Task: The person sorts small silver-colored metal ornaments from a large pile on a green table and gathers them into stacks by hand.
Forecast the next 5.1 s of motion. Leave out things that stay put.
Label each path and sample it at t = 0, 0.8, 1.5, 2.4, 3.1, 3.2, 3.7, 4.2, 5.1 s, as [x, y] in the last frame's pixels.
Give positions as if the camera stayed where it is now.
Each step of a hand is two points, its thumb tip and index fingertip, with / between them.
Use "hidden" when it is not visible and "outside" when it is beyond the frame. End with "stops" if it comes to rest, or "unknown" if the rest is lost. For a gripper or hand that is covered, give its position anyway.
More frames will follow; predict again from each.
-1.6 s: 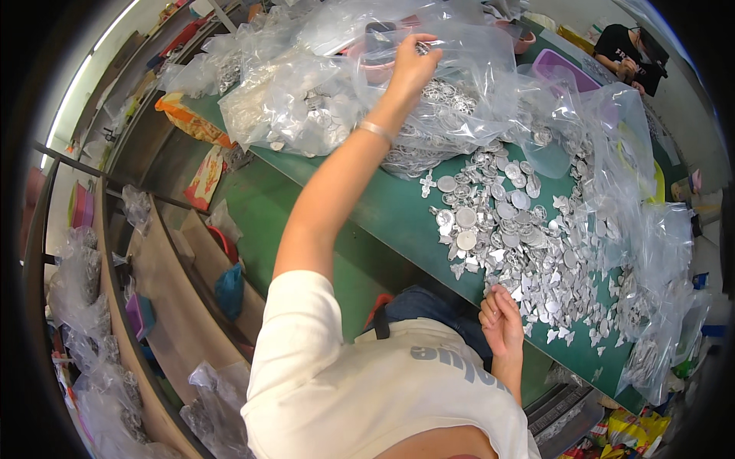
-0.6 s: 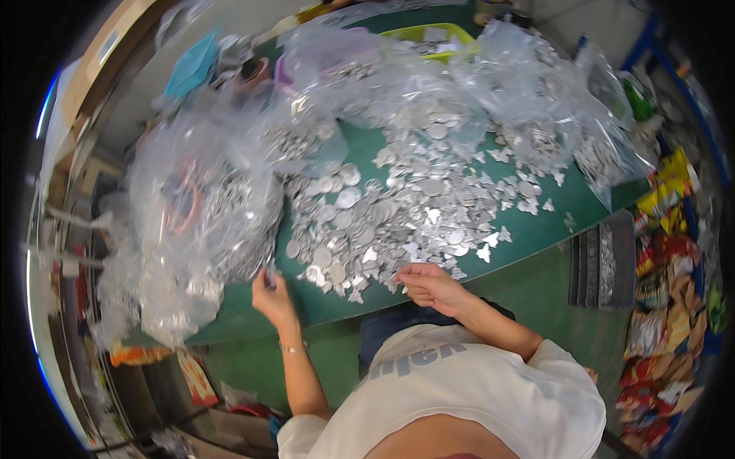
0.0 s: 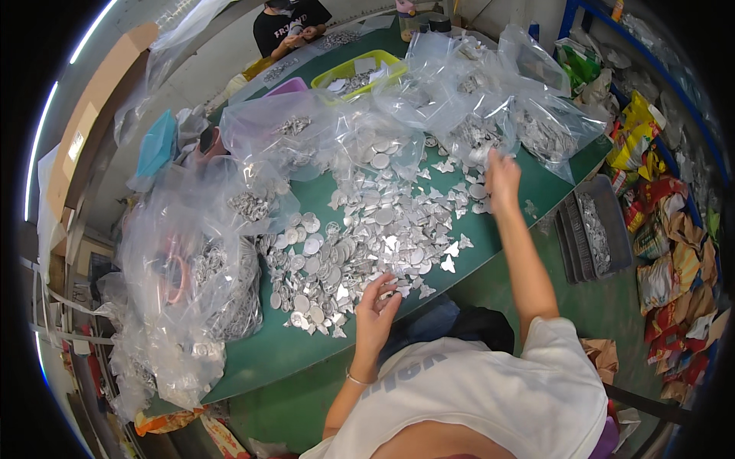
curved silver metal strip: hidden hidden [368, 304] [370, 316] [367, 328] [375, 333] [412, 327] [458, 242] [512, 204]
left hand: [400, 296]/[391, 273] [398, 281]/[389, 265] [383, 309]/[372, 288] [375, 314]/[379, 299] [371, 321]/[382, 323] [378, 327]/[389, 329] [376, 286]/[369, 262] [331, 262]/[323, 248] [376, 263]/[372, 265]
right hand: [490, 153]/[491, 164] [436, 244]/[420, 238] [398, 297]/[387, 291] [390, 315]/[387, 306] [397, 315]/[393, 312] [405, 323]/[401, 321] [431, 314]/[425, 324] [470, 232]/[465, 234] [513, 205]/[513, 201]

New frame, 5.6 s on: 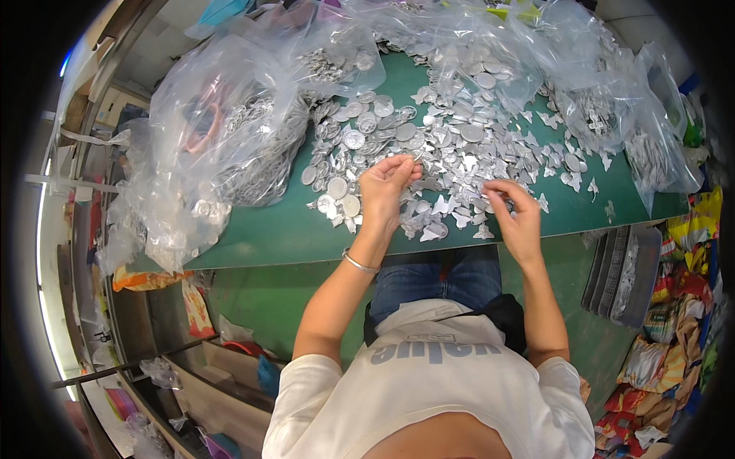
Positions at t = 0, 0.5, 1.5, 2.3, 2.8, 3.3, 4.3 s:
curved silver metal strip: [412, 164] [471, 188] [622, 192] stops
left hand: [409, 160]/[412, 157] [456, 198]/[455, 185] [444, 210]/[443, 192] [427, 175]/[434, 156] [396, 151]/[393, 132] [382, 180]/[386, 166] [403, 147]/[410, 123]
right hand: [493, 194]/[489, 185] [484, 190]/[481, 186] [623, 190]/[627, 191] [512, 182]/[517, 162] [486, 168]/[491, 135] [480, 209]/[474, 200] [467, 144]/[461, 123]

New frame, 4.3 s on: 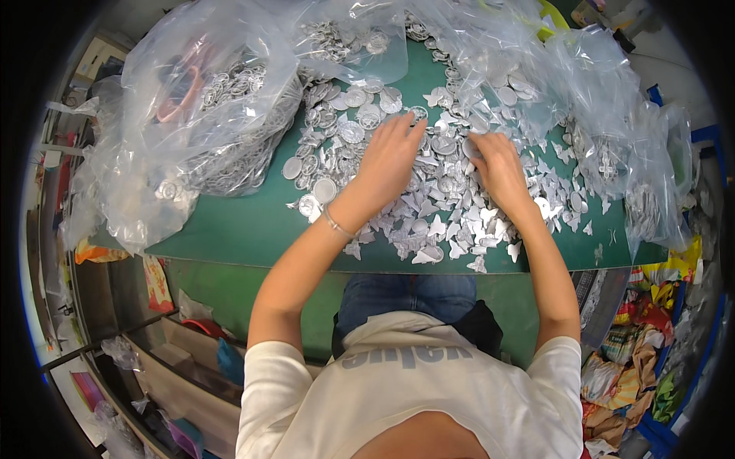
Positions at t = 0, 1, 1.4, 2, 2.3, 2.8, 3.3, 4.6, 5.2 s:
stack of plain silver discs: hidden hidden hidden [480, 157] [461, 218] [464, 229] hidden [434, 183] [479, 203]
plain silver disc: hidden [402, 179] [406, 210] [416, 238] [427, 223] hidden hidden hidden hidden
left hand: [408, 152]/[422, 128] [392, 179]/[394, 158] [396, 204]/[409, 188] [415, 228]/[431, 214] [432, 231]/[430, 197] [341, 208]/[332, 184] [296, 195]/[280, 176] [372, 155]/[367, 127] [385, 101]/[394, 96]
right hand: [477, 161]/[475, 138] [480, 156]/[479, 159] [458, 149]/[462, 139] [486, 153]/[485, 140] [473, 191]/[459, 197] [458, 192]/[438, 188] [326, 193]/[331, 177] [424, 158]/[418, 153] [479, 171]/[473, 180]

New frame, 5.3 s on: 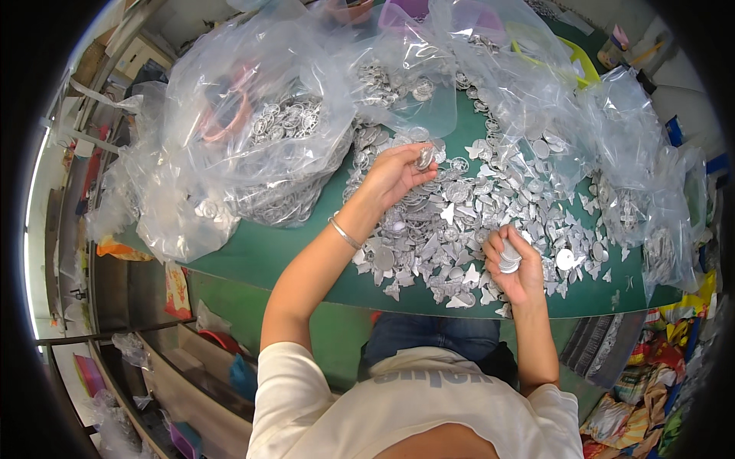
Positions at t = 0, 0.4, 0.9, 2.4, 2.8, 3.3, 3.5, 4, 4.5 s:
stack of plain silver discs: [509, 256] [506, 263] [514, 277] [493, 284] stops
handful of embossed silver medallions: [425, 158] [402, 174] [368, 197] [371, 254] [358, 246] [396, 176] [385, 173] [396, 165] [377, 176]
left hand: [422, 148]/[431, 146] [461, 207]/[457, 182] [355, 164]/[366, 190] [385, 253]/[367, 245] [366, 234]/[368, 222] [406, 186]/[388, 171] [396, 176]/[392, 172] [407, 171]/[409, 153] [387, 181]/[385, 168]
right hand: [512, 227]/[505, 236] [508, 237]/[504, 241] [518, 250]/[513, 255] [495, 260]/[490, 261] [494, 255]/[489, 260] [492, 259]/[488, 261] [492, 260]/[486, 261] stops

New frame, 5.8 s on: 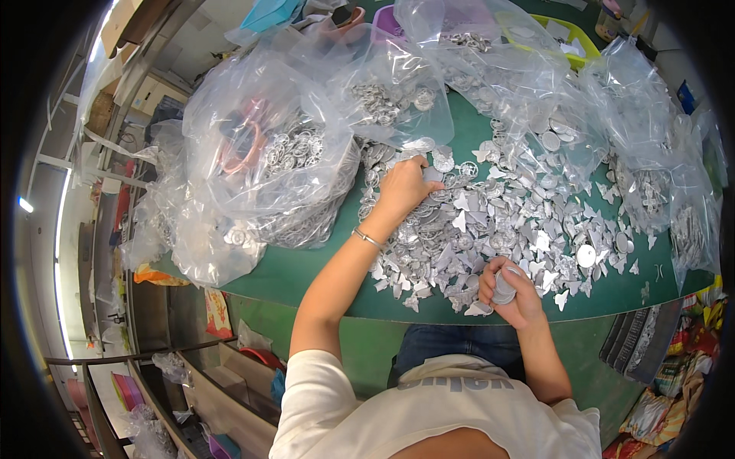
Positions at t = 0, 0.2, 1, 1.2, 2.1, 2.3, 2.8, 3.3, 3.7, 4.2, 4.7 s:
stack of plain silver discs: [503, 288] [502, 288] [497, 292] [489, 293] [512, 277] [512, 279] [512, 279] [513, 278] [521, 271] [525, 262] [524, 261]
handful of embossed silver medallions: hidden hidden hidden hidden [417, 168] [396, 178] [386, 159] [408, 212] [418, 253] [314, 282] [227, 224]
plain silver disc: [432, 176] [429, 173] [449, 278] [465, 277] [490, 268] stops
left hand: [439, 189]/[421, 170] [434, 182]/[416, 171] [431, 288]/[440, 290] [444, 290]/[456, 288] [427, 156]/[429, 153] [405, 159]/[407, 148] [412, 170]/[402, 151] [401, 191]/[417, 185] [402, 232]/[418, 224] [291, 264]/[293, 252] [215, 220]/[216, 222]
right hand: [506, 266]/[494, 268] [506, 268]/[493, 268] [491, 273]/[477, 273] [475, 281]/[469, 281] [504, 264]/[505, 261] [504, 265]/[505, 263] [505, 266]/[505, 264] [505, 264]/[505, 262] [510, 259]/[509, 258] [513, 254]/[512, 253] [512, 254]/[513, 253]

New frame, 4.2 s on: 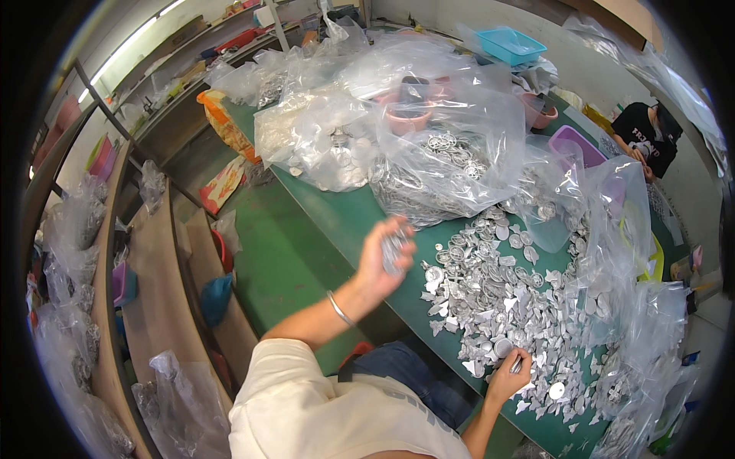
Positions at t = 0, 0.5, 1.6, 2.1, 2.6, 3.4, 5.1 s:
handful of embossed silver medallions: [394, 249] [339, 141] hidden hidden hidden hidden hidden
left hand: [394, 221]/[400, 215] [335, 129]/[332, 130] [508, 249]/[522, 243] [509, 250]/[514, 236] [493, 239]/[502, 218] [485, 307]/[508, 301] [504, 258]/[512, 254]

